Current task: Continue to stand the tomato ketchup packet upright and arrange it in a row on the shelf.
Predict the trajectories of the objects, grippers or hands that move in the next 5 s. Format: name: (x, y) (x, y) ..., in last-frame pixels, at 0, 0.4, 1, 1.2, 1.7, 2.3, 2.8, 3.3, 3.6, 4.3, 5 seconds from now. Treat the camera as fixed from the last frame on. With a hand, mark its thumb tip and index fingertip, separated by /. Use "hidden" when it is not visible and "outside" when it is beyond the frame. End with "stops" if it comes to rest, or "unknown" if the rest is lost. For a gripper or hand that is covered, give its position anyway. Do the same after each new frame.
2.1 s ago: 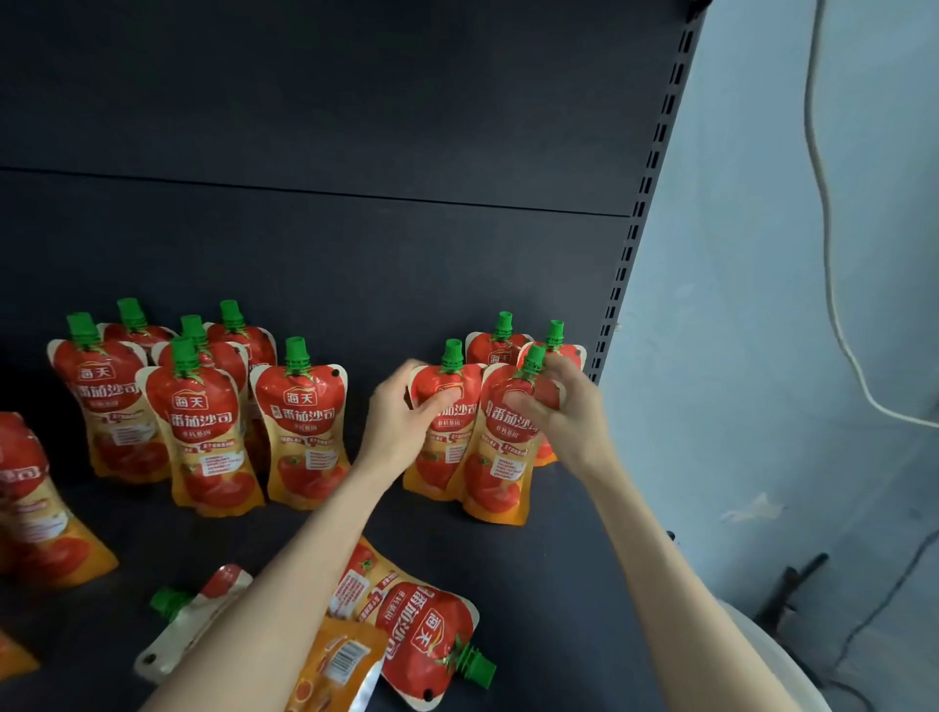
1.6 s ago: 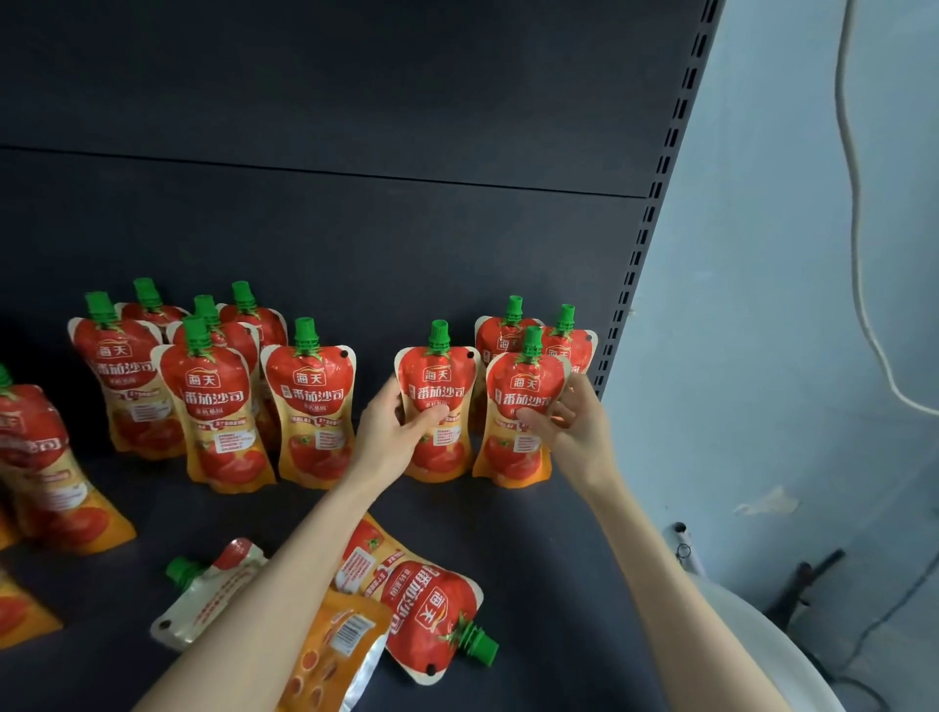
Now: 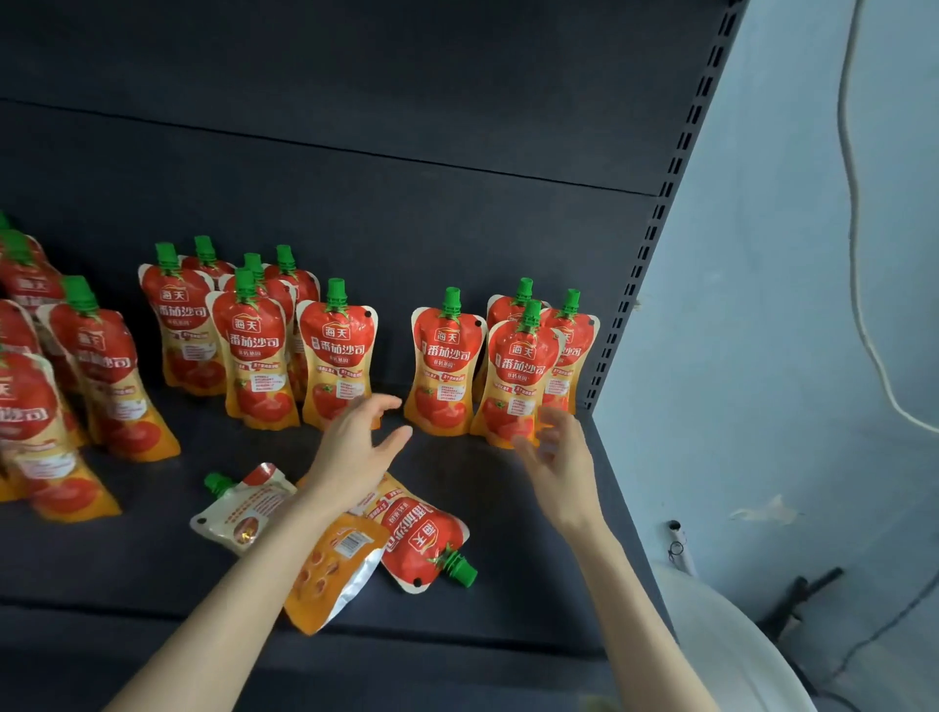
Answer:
red ketchup pouch with green cap: (301, 546) (301, 546) (287, 557) (295, 550) (264, 520) (275, 433) (254, 445) (288, 443) (299, 416) (317, 410) (319, 411)
red ketchup pouch with green cap: (406, 530) (406, 530) (365, 528) (366, 531) (372, 492) (390, 448) (400, 444) (399, 442) (404, 435) (418, 418) (421, 419)
left hand: (410, 423)/(402, 394) (323, 537)/(313, 475) (271, 557)/(295, 501) (284, 545)/(233, 481) (281, 525)/(218, 429) (287, 428)/(261, 385) (234, 469)/(284, 427) (291, 491)/(295, 420) (314, 454)/(288, 409) (321, 459)/(306, 413) (272, 495)/(273, 451)
right hand: (516, 430)/(532, 407) (409, 509)/(445, 478) (378, 550)/(405, 522) (378, 565)/(412, 503) (384, 491)/(430, 430) (380, 414)/(407, 387) (381, 484)/(403, 453) (376, 485)/(403, 454) (384, 480)/(410, 447) (405, 462)/(432, 437) (393, 494)/(405, 469)

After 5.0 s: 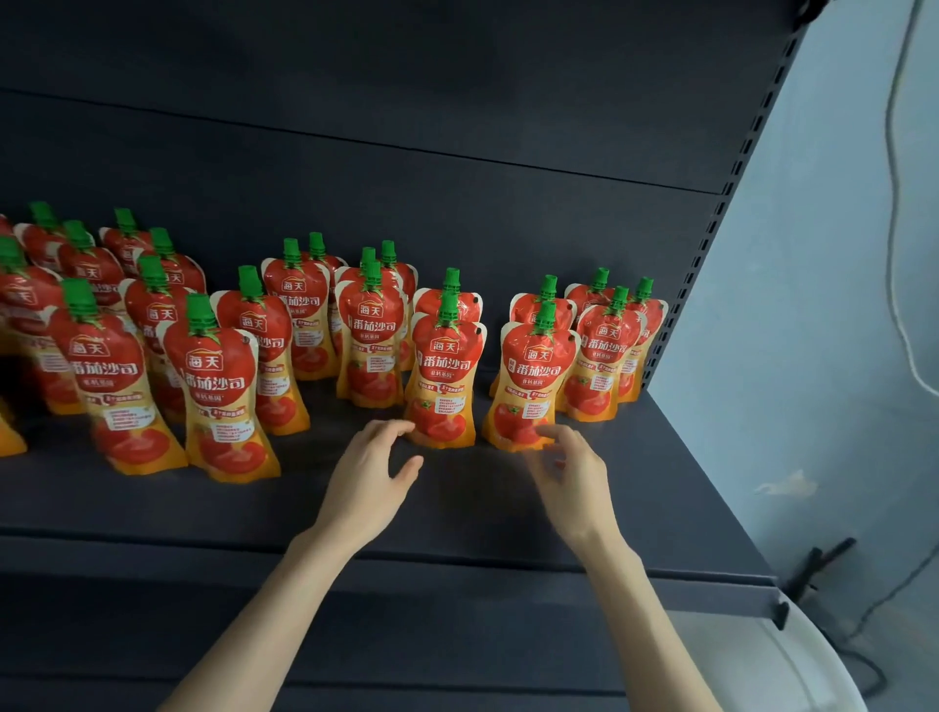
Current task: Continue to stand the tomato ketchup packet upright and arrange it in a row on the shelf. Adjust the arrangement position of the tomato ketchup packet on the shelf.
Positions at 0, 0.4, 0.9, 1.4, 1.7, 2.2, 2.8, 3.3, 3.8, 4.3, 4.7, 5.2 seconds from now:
left hand: (419, 450)/(412, 415) (268, 497)/(268, 466) outside outside outside outside outside outside outside outside outside outside
right hand: (524, 447)/(529, 427) (385, 469)/(385, 450) outside outside outside outside outside outside outside outside stops

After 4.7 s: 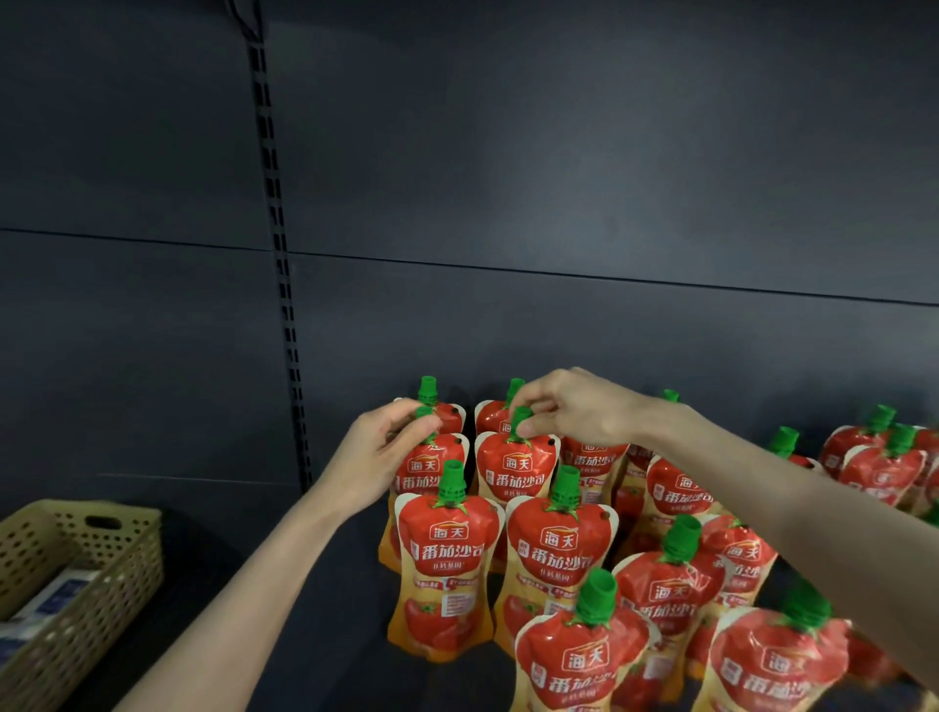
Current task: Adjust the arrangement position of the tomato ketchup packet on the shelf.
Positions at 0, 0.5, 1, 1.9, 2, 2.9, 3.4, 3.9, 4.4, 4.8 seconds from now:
red ketchup pouch with green cap: (424, 476) (426, 473) (424, 470) (424, 439) stops
red ketchup pouch with green cap: (515, 470) (516, 469) (515, 469) (513, 445) stops
red ketchup pouch with green cap: (445, 568) (445, 568) (445, 568) (445, 568) (446, 572) (421, 548) (411, 539) (419, 500) stops
red ketchup pouch with green cap: (553, 565) (553, 565) (553, 565) (553, 565) (551, 554) (525, 540) (519, 533) (522, 488) stops
red ketchup pouch with green cap: (580, 668) (580, 668) (580, 668) (580, 668) (580, 668) (580, 668) (580, 668) (580, 668) (552, 687) (418, 653)
red ketchup pouch with green cap: (665, 605) (665, 605) (665, 605) (665, 605) (665, 605) (665, 605) (665, 605) (665, 605) (648, 634) (542, 641)
left hand: (438, 417)/(449, 422) (438, 412)/(448, 418) (434, 411)/(444, 416) (443, 462)/(445, 442) (458, 510)/(451, 460) (431, 513)/(420, 464) (420, 503)/(409, 456) (428, 521)/(409, 476) (573, 658)/(575, 619) (424, 611)/(421, 576)
right hand: (513, 426)/(502, 413) (513, 425)/(503, 415) (515, 425)/(506, 420) (538, 479)/(542, 453) (547, 521)/(547, 466) (528, 477)/(518, 446) (525, 469)/(514, 432) (583, 499)/(589, 459) (670, 561)/(651, 512) (557, 549)/(542, 497)

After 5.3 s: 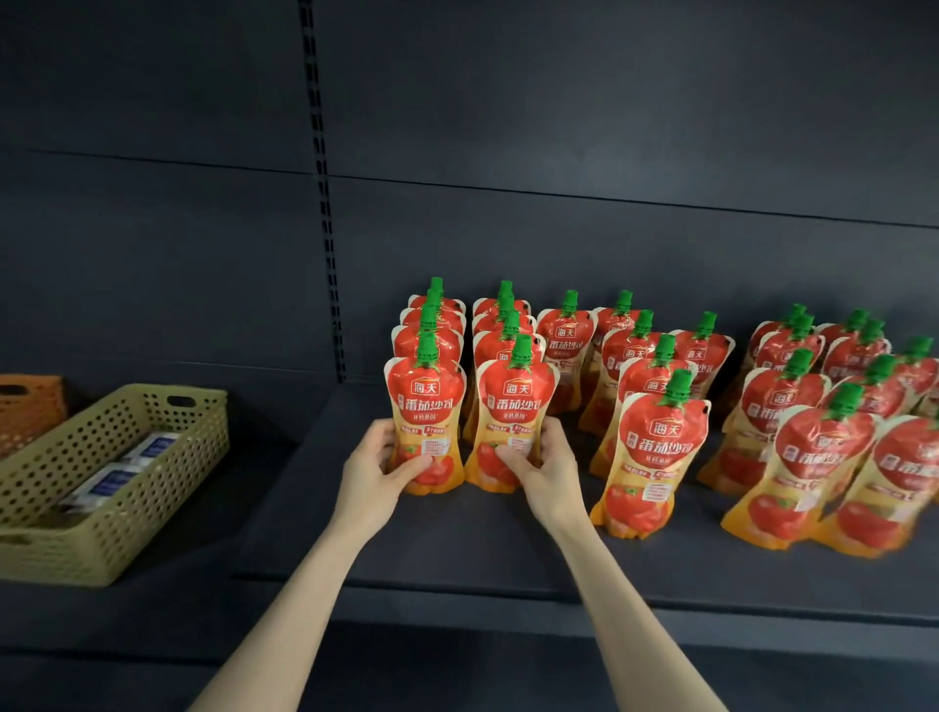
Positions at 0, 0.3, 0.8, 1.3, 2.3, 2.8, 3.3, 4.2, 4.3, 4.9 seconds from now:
red ketchup pouch with green cap: (425, 420) (427, 414) (424, 409) (423, 409) (425, 375) stops
red ketchup pouch with green cap: (511, 420) (510, 415) (506, 411) (507, 411) (507, 375) stops
red ketchup pouch with green cap: (651, 462) (651, 462) (651, 462) (651, 462) (655, 456) (665, 477) (522, 467) (423, 444) stops
red ketchup pouch with green cap: (800, 474) (800, 474) (800, 474) (800, 474) (800, 474) (797, 475) (613, 462) (512, 449) stops
left hand: (433, 454)/(418, 424) (432, 447)/(413, 419) (428, 442)/(409, 417) (427, 445)/(407, 419) (681, 505)/(617, 458) (681, 515)/(647, 486) (534, 504)/(516, 474) (433, 489)/(412, 458) (432, 490)/(411, 457) (429, 489)/(404, 452)
right hand: (499, 445)/(519, 418) (496, 446)/(519, 415) (497, 450)/(519, 423) (496, 450)/(518, 424) (803, 548)/(814, 517) (782, 517)/(795, 510) (603, 504)/(607, 487) (498, 500)/(520, 467) stops

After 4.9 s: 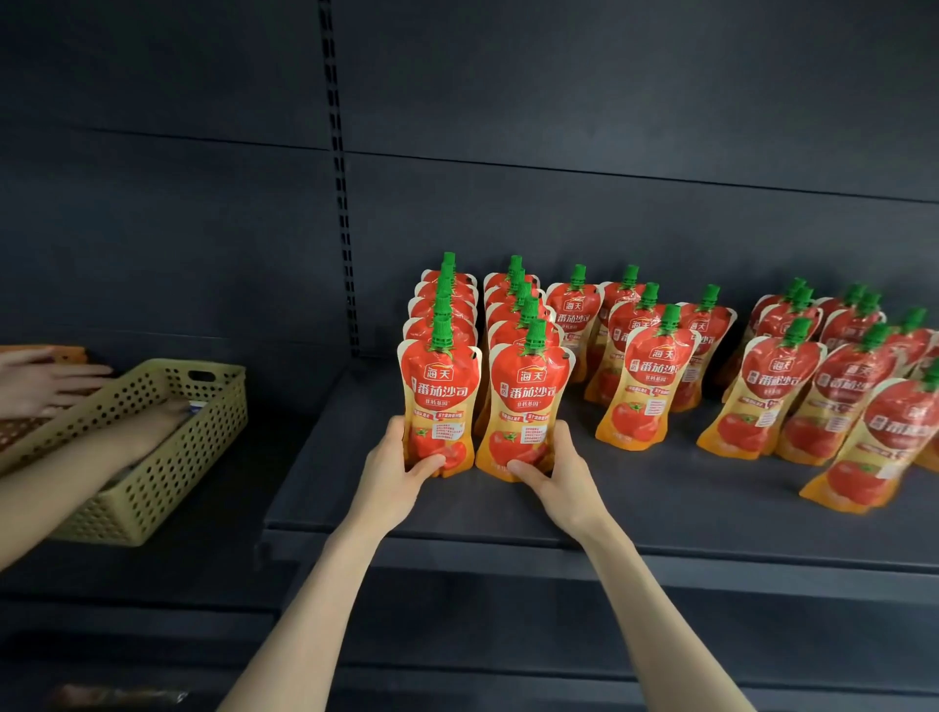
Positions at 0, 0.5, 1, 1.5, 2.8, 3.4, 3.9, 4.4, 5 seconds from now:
red ketchup pouch with green cap: (439, 405) (439, 405) (438, 406) (428, 380) stops
red ketchup pouch with green cap: (574, 317) (574, 317) (574, 317) (574, 317) (591, 316) (614, 304) (617, 302) (620, 300) (679, 274)
red ketchup pouch with green cap: (622, 297) (622, 297) (622, 297) (622, 297) (628, 297) (654, 300) (656, 299) stops
left hand: (447, 449)/(422, 416) (445, 448)/(420, 416) (446, 450)/(421, 417) (440, 475)/(436, 453) (593, 282)/(580, 268) (601, 276)/(604, 277) (599, 282)/(593, 274) (597, 278)/(589, 270) (667, 295)/(653, 293)
right hand: (508, 457)/(529, 427) (508, 456)/(529, 424) (508, 458)/(531, 424) (561, 469)/(568, 445) (629, 277)/(625, 266) (654, 279)/(647, 276) (652, 276)/(644, 275) (653, 276)/(644, 271) (696, 301)/(686, 291)

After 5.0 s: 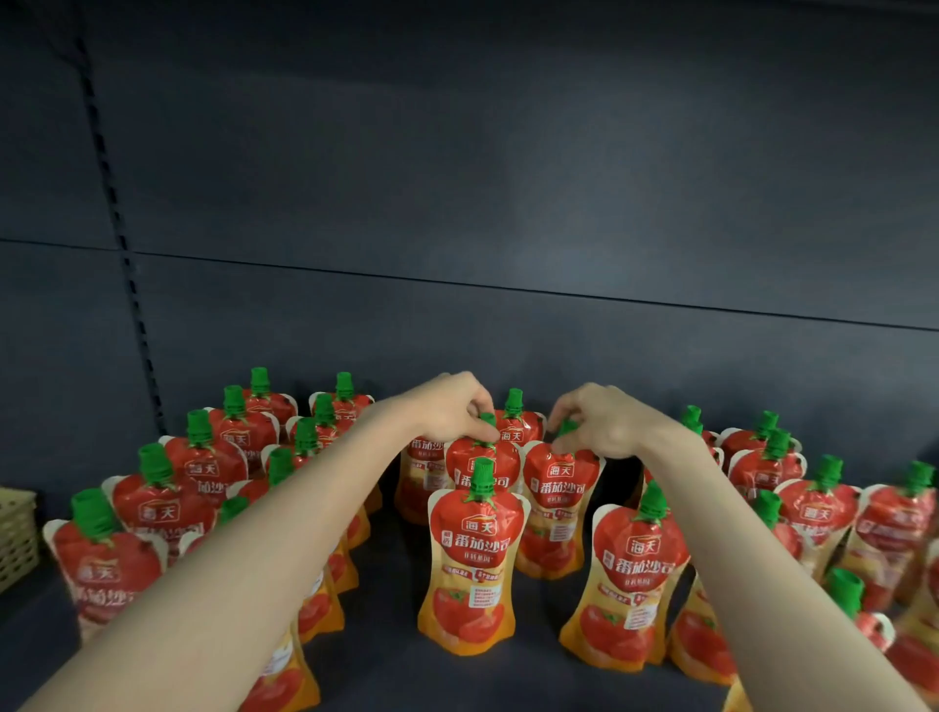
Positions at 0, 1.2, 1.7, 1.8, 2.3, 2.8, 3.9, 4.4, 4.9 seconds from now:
red ketchup pouch with green cap: (481, 464) (421, 480) (412, 483) (413, 475) stops
red ketchup pouch with green cap: (556, 502) (509, 476) stops
red ketchup pouch with green cap: (472, 565) (472, 565) (472, 565) (472, 565) (473, 561) (427, 562) (420, 514) stops
red ketchup pouch with green cap: (629, 581) (629, 581) (629, 581) (629, 581) (625, 584) (553, 583) (514, 522) stops
left hand: (505, 435)/(497, 427) (445, 422)/(441, 414) (448, 414)/(438, 401) (457, 396)/(446, 383) (506, 527)/(477, 477) (459, 572)/(408, 516) (427, 573)/(374, 535) stops
right hand: (546, 443)/(542, 425) (501, 423)/(499, 421) (499, 421)/(501, 400) (510, 413)/(513, 392) (613, 506)/(589, 487) (526, 541)/(590, 448) (493, 582)/(526, 549) (492, 579)/(525, 543) (492, 578)/(525, 541)

